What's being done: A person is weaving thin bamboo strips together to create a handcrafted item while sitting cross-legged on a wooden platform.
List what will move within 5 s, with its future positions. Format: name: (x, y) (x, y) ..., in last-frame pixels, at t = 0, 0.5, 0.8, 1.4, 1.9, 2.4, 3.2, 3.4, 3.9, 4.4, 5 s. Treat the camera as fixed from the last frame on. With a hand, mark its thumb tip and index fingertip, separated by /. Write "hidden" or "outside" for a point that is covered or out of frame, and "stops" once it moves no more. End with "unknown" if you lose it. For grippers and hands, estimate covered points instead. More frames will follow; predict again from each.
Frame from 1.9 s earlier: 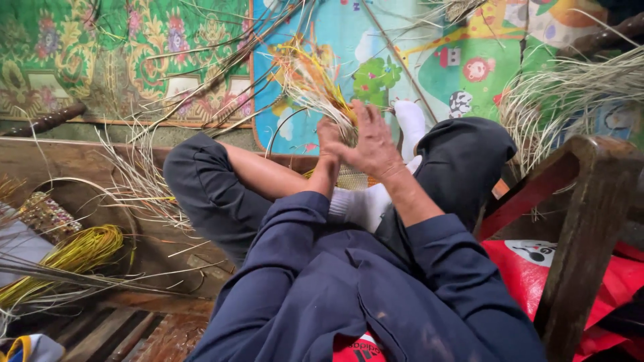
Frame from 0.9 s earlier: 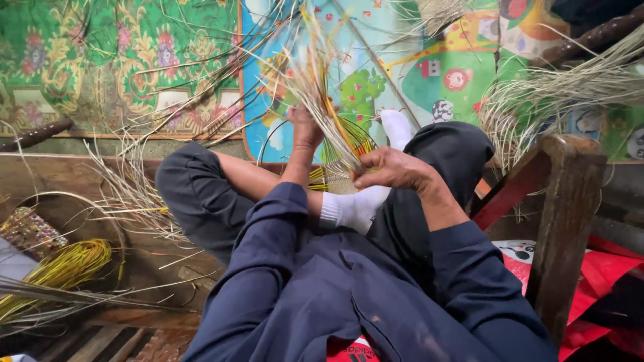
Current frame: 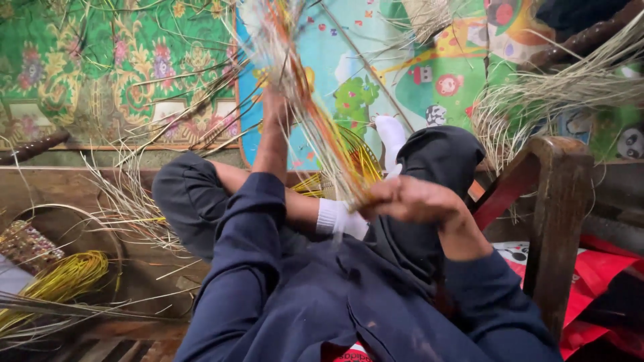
partly woven bamboo piece with long strips: (337, 166) (346, 166) (352, 186) (354, 171) (350, 161) (345, 162) stops
left hand: (304, 80)/(292, 63) (300, 50)/(295, 38) (242, 58)/(246, 53) (182, 51)/(166, 75) (381, 164)/(378, 137) (388, 185)/(385, 162) (388, 185)/(386, 166) (388, 185)/(386, 167) (386, 185)/(386, 167) (382, 182)/(385, 166) (379, 173)/(383, 164)
right hand: (368, 211)/(359, 214) (388, 222)/(376, 220) (421, 254)/(408, 262) (467, 309)/(441, 313) (434, 201)/(434, 205) (358, 140)/(361, 137) (359, 134)/(354, 128) (354, 134)/(348, 122) (363, 132)/(361, 120) (507, 42)/(511, 41) (356, 127)/(360, 128)

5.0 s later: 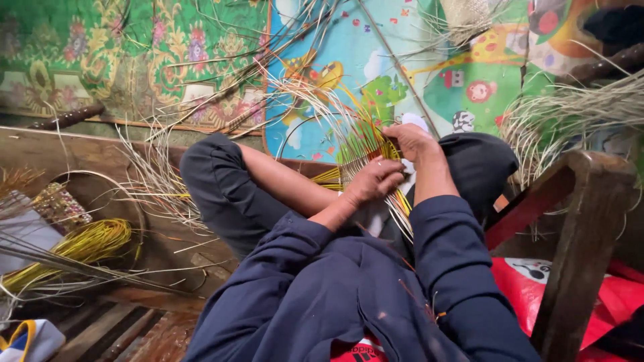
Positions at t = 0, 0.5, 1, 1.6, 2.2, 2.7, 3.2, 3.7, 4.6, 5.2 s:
partly woven bamboo piece with long strips: (367, 159) (384, 165) (384, 167) (386, 169) (386, 165) (387, 166) (386, 182) (386, 165) stops
left hand: (403, 178)/(407, 169) (389, 148)/(388, 144) (379, 136)/(379, 138) (390, 145)/(389, 144) (382, 137)/(380, 141) (383, 141)/(378, 138) (387, 141)/(384, 143) (373, 135)/(368, 136) (379, 137)/(375, 140) (387, 125)/(385, 145)
right hand: (383, 130)/(386, 130) (384, 143)/(386, 147) (387, 134)/(394, 137) (540, 71)/(534, 59) (377, 122)/(386, 130) (441, 95)/(430, 101) (349, 149)/(352, 159) (379, 131)/(392, 133) (377, 130)/(385, 131) (504, 76)/(496, 66)

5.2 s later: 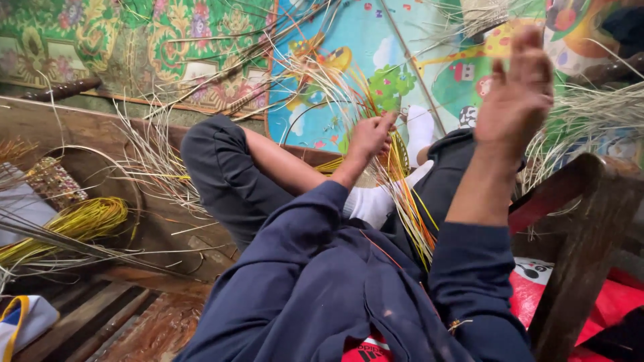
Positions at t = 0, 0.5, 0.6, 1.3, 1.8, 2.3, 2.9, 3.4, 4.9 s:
partly woven bamboo piece with long strips: (392, 153) (375, 145) stops
thin yellow bamboo strip: (421, 204) (343, 149) (345, 151) (345, 154) (344, 154) (336, 152) (328, 141) (331, 143) (320, 159)
left hand: (396, 113)/(392, 134) (341, 144)/(340, 145) (345, 149)/(344, 146) (339, 156)/(340, 155) (338, 156)/(340, 155) (328, 147)/(333, 142) (322, 140)/(325, 140) (331, 153)/(323, 149) (181, 132)/(174, 135)
right hand: (525, 67)/(517, 56) (386, 120)/(385, 114) (390, 121)/(394, 119) (394, 129)/(395, 126) (386, 127)/(390, 131) (386, 124)/(389, 130) (385, 125)/(389, 132) (383, 125)/(388, 132) (388, 121)/(390, 125)

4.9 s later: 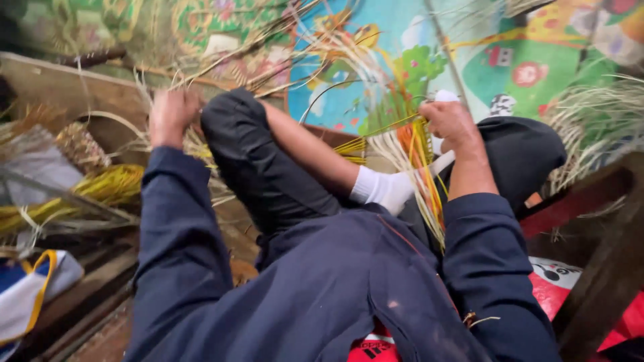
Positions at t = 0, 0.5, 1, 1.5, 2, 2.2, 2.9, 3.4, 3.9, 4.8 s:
partly woven bamboo piece with long strips: (401, 133) (397, 130) (389, 132) (395, 130) (383, 134) stops
thin yellow bamboo strip: (342, 142) (370, 132) hidden hidden hidden hidden hidden hidden hidden hidden
left hand: (206, 104)/(199, 108) (371, 127)/(366, 128) (370, 129)/(368, 130) (369, 133)/(365, 131) (361, 133)/(362, 133) (360, 136)/(362, 136) (369, 131)/(358, 121) (367, 140)/(361, 124) (365, 127)/(362, 126) (370, 130)/(359, 126)
right hand: (419, 105)/(420, 109) (413, 106)/(418, 110) (391, 143)/(381, 136) (421, 111)/(418, 98) (386, 132)/(389, 130) (381, 135)/(382, 135) (383, 138)/(381, 135) (379, 129)/(379, 129) (380, 133)/(383, 133) (373, 134)/(377, 133)

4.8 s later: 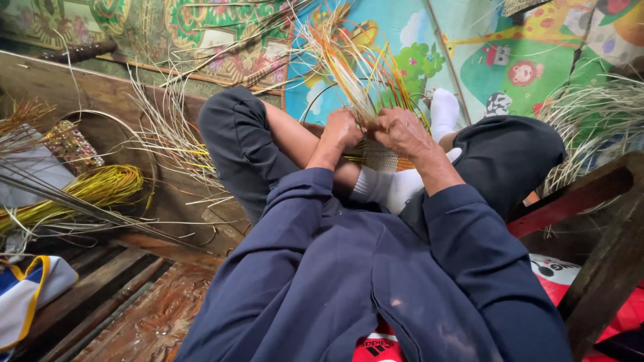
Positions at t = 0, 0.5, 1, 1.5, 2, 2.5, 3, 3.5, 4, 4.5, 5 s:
left hand: (368, 128)/(357, 124) (365, 130)/(357, 125) (366, 134)/(361, 129) (367, 135)/(366, 137) (368, 131)/(364, 132) (372, 133)/(363, 131) (375, 137)/(367, 136) (375, 133)/(370, 135) (370, 131)/(365, 133) (370, 131)/(365, 132) (374, 134)/(370, 133)
right hand: (371, 132)/(376, 132) (374, 127)/(383, 123) (379, 125)/(379, 120) (379, 123)/(380, 121) (379, 132)/(384, 130) (386, 124)/(394, 122) (389, 122)/(389, 120) (392, 127)/(391, 123) (392, 134)/(395, 128) (391, 126)/(395, 123) (390, 122)/(395, 117)

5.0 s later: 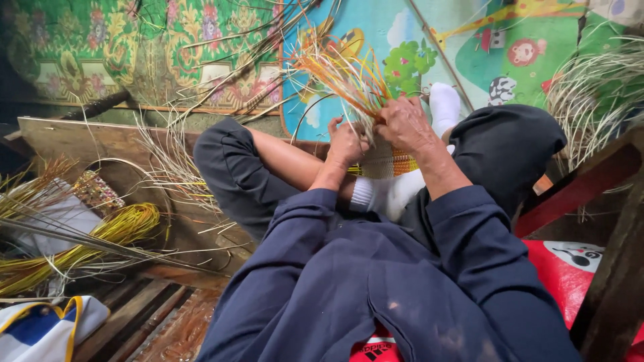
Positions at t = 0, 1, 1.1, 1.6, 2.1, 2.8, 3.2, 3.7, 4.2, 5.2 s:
partly woven bamboo piece with long strips: (374, 134) (382, 133) (382, 133) (382, 132) (383, 132) (386, 132) stops
left hand: (367, 141)/(363, 140) (373, 140)/(369, 138) (372, 143)/(370, 138) (372, 139)/(367, 140) (371, 134)/(364, 138) (372, 139)/(364, 139) (373, 136)/(371, 135) (371, 139)/(373, 136) (376, 141)/(375, 138) (378, 142)/(380, 133)
right hand: (376, 128)/(381, 122) (388, 126)/(389, 124) (386, 120)/(386, 121) (385, 126)/(391, 124) (388, 133)/(390, 129) (394, 129)/(395, 125) (395, 124)/(391, 120) (394, 112)/(394, 110) (398, 109)/(388, 109) (397, 108)/(394, 109)

